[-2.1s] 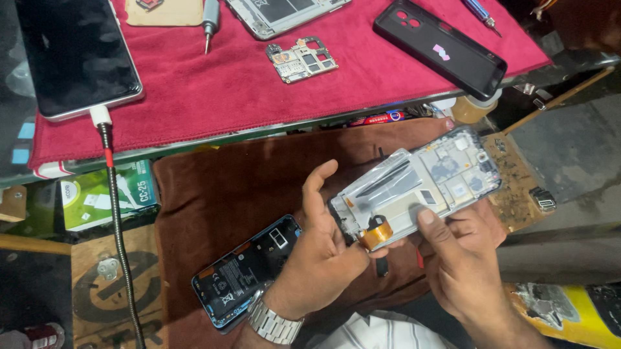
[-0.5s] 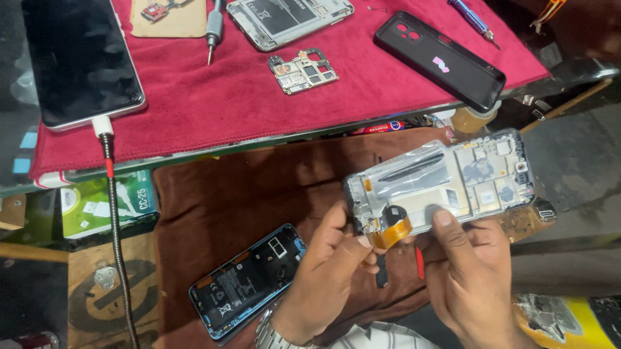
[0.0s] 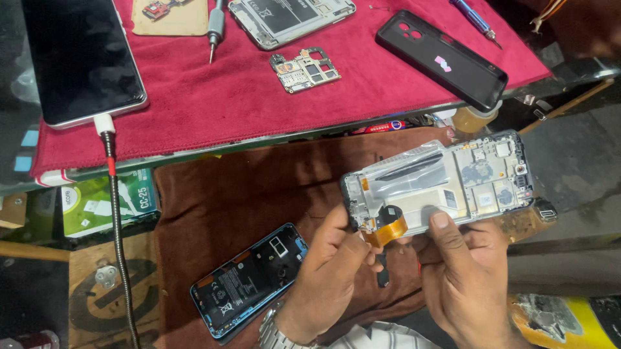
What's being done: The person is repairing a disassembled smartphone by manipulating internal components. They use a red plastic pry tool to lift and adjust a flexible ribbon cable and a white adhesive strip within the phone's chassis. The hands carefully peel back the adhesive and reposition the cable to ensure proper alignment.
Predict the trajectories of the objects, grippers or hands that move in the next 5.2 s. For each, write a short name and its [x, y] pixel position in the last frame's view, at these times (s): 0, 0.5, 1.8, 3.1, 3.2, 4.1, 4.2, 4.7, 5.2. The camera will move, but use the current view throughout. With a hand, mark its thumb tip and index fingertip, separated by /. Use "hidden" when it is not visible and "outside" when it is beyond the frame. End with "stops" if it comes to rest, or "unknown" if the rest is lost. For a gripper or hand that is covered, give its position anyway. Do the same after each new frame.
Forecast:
silver smartphone chassis: [437, 185] [437, 190] [437, 185] [430, 186] [411, 203] [331, 195] [330, 196] [335, 200] [334, 199]
orange flexible ribbon cable: [389, 232] [392, 243] [394, 233] [382, 231] [378, 228] [369, 234] [365, 228] stops
left hand: [366, 233]/[382, 215] [371, 241]/[381, 209] [365, 236]/[386, 220] [357, 229]/[368, 207] [358, 226]/[355, 194] [349, 225]/[326, 183] [348, 220]/[326, 186] [353, 219]/[334, 190] [350, 217]/[333, 191]
right hand: [440, 216]/[423, 204] [440, 219]/[431, 194] [438, 214]/[429, 193] [434, 218]/[430, 194] [422, 213]/[419, 182] [385, 264]/[378, 225] [383, 265]/[375, 225] [378, 263]/[376, 227] [394, 263]/[383, 228]

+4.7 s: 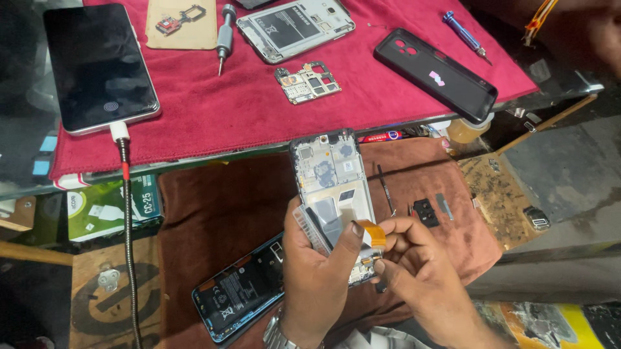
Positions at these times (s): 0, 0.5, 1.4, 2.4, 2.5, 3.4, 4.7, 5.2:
silver smartphone chassis: [337, 206] [336, 205] [340, 207] [349, 212] [347, 212] [346, 208] [345, 204] [352, 208]
orange flexible ribbon cable: [373, 233] [370, 232] [381, 233] [378, 231] [378, 230] [380, 224] [378, 219] [382, 222]
right hand: [378, 267]/[376, 233] [393, 267]/[382, 234] [389, 274]/[377, 268] [400, 275]/[387, 238] [402, 277]/[398, 247] [389, 277]/[382, 264] [383, 274]/[366, 254] [388, 275]/[376, 259]

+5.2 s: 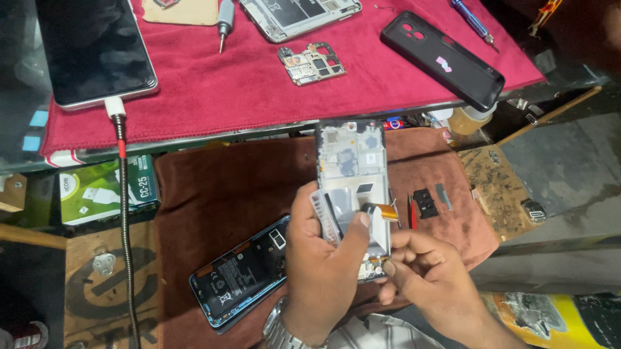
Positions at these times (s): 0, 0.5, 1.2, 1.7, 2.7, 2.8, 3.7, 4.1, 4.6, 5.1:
silver smartphone chassis: [354, 198] [351, 196] [352, 199] [353, 199] [363, 199] [368, 199] [354, 196] [353, 197] [359, 195] [362, 193]
orange flexible ribbon cable: [386, 211] [386, 210] [388, 210] [389, 210] [398, 215] [402, 216] [387, 209] [381, 206] [395, 215] [398, 220]
left hand: [363, 215]/[347, 185] [363, 215]/[345, 182] [361, 216]/[345, 185] [360, 215]/[344, 186] [369, 219]/[354, 190] [371, 220]/[359, 192] [367, 215]/[347, 185] [386, 221]/[341, 182] [379, 227]/[345, 181] [383, 230]/[348, 185]
right hand: [388, 266]/[375, 250] [402, 271]/[391, 253] [404, 271]/[390, 261] [392, 268]/[384, 261] [387, 267]/[384, 258] [387, 269]/[383, 254] [393, 270]/[387, 239] [401, 265]/[389, 239] [400, 263]/[393, 238] [398, 263]/[394, 243]

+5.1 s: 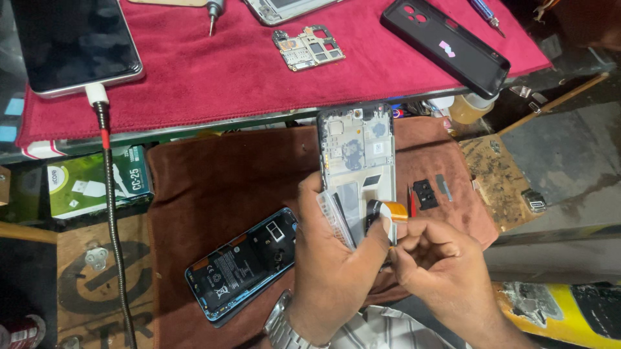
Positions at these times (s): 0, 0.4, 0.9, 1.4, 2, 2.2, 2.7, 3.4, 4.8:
silver smartphone chassis: [358, 184] [348, 188] [369, 197] [369, 198] [366, 198] [365, 198] [362, 199] [392, 183] [422, 182]
orange flexible ribbon cable: [396, 211] [381, 205] [423, 254] [413, 266] [402, 264] [401, 259] [416, 256] [434, 246] [414, 257]
left hand: [380, 223]/[344, 176] [363, 209]/[340, 174] [363, 225]/[357, 182] [365, 226]/[359, 180] [363, 223]/[357, 179] [361, 221]/[356, 177] [359, 221]/[351, 179] [380, 256]/[371, 180] [370, 264]/[379, 192]
right hand: [395, 255]/[391, 235] [400, 260]/[402, 215] [395, 255]/[392, 246] [412, 255]/[399, 216] [394, 261]/[383, 250] [392, 256]/[382, 244] [413, 255]/[400, 242] [422, 246]/[420, 228] [411, 248]/[414, 233]

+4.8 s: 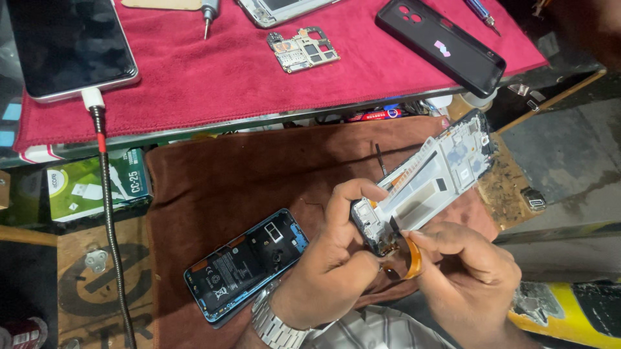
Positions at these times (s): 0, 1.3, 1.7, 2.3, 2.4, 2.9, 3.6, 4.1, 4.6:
silver smartphone chassis: [422, 182] [419, 181] [417, 183] [411, 180] [410, 182] [361, 211] [349, 212] stops
orange flexible ribbon cable: [414, 257] [411, 254] [399, 253] [400, 248] [391, 252] [380, 218] [402, 244] [394, 252] [392, 250]
left hand: [370, 264]/[380, 192] [390, 258]/[383, 192] [389, 253]/[379, 197] [389, 247]/[360, 175] [386, 249]/[350, 171] [376, 219]/[331, 158] [357, 210]/[334, 156] [314, 179]/[348, 163] [316, 182]/[351, 166]
right hand: [412, 248]/[415, 233] [411, 251]/[412, 239] [406, 252]/[406, 237] [431, 213]/[464, 182] [427, 216]/[462, 181] [411, 232]/[400, 207] [395, 281]/[389, 272] [388, 284]/[382, 269] [383, 274]/[395, 253]

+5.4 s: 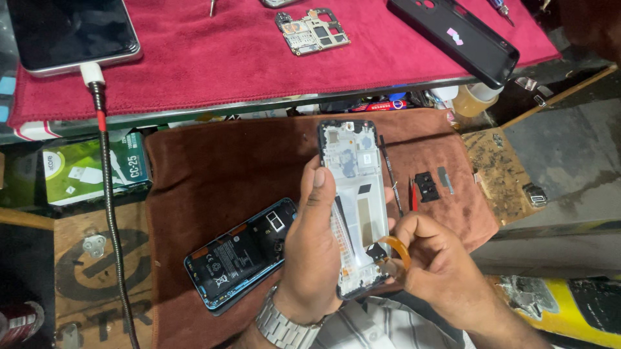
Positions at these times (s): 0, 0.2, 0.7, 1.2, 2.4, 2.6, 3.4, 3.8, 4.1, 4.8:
silver smartphone chassis: [353, 206] [359, 205] [346, 203] [360, 209] [347, 204] [350, 206] [349, 207] [348, 208] [342, 204] [369, 177]
orange flexible ribbon cable: [398, 247] [400, 249] [393, 248] [398, 254] [393, 245] [393, 239] [394, 240] [388, 252] [383, 244] [389, 235]
left hand: [317, 170]/[353, 153] [320, 171]/[359, 155] [307, 167]/[349, 157] [332, 176]/[361, 164] [366, 197]/[342, 156] [365, 196]/[347, 156] [364, 196]/[346, 157] [364, 198]/[347, 160] [349, 199]/[337, 157] [374, 235]/[384, 206]
right hand: [396, 270]/[401, 255] [393, 271]/[420, 254] [394, 269]/[404, 253] [402, 266]/[402, 250] [385, 262]/[377, 248] [378, 261]/[380, 248] [382, 263]/[380, 254] [376, 266]/[372, 256] [385, 268]/[388, 241] [407, 243]/[404, 208]

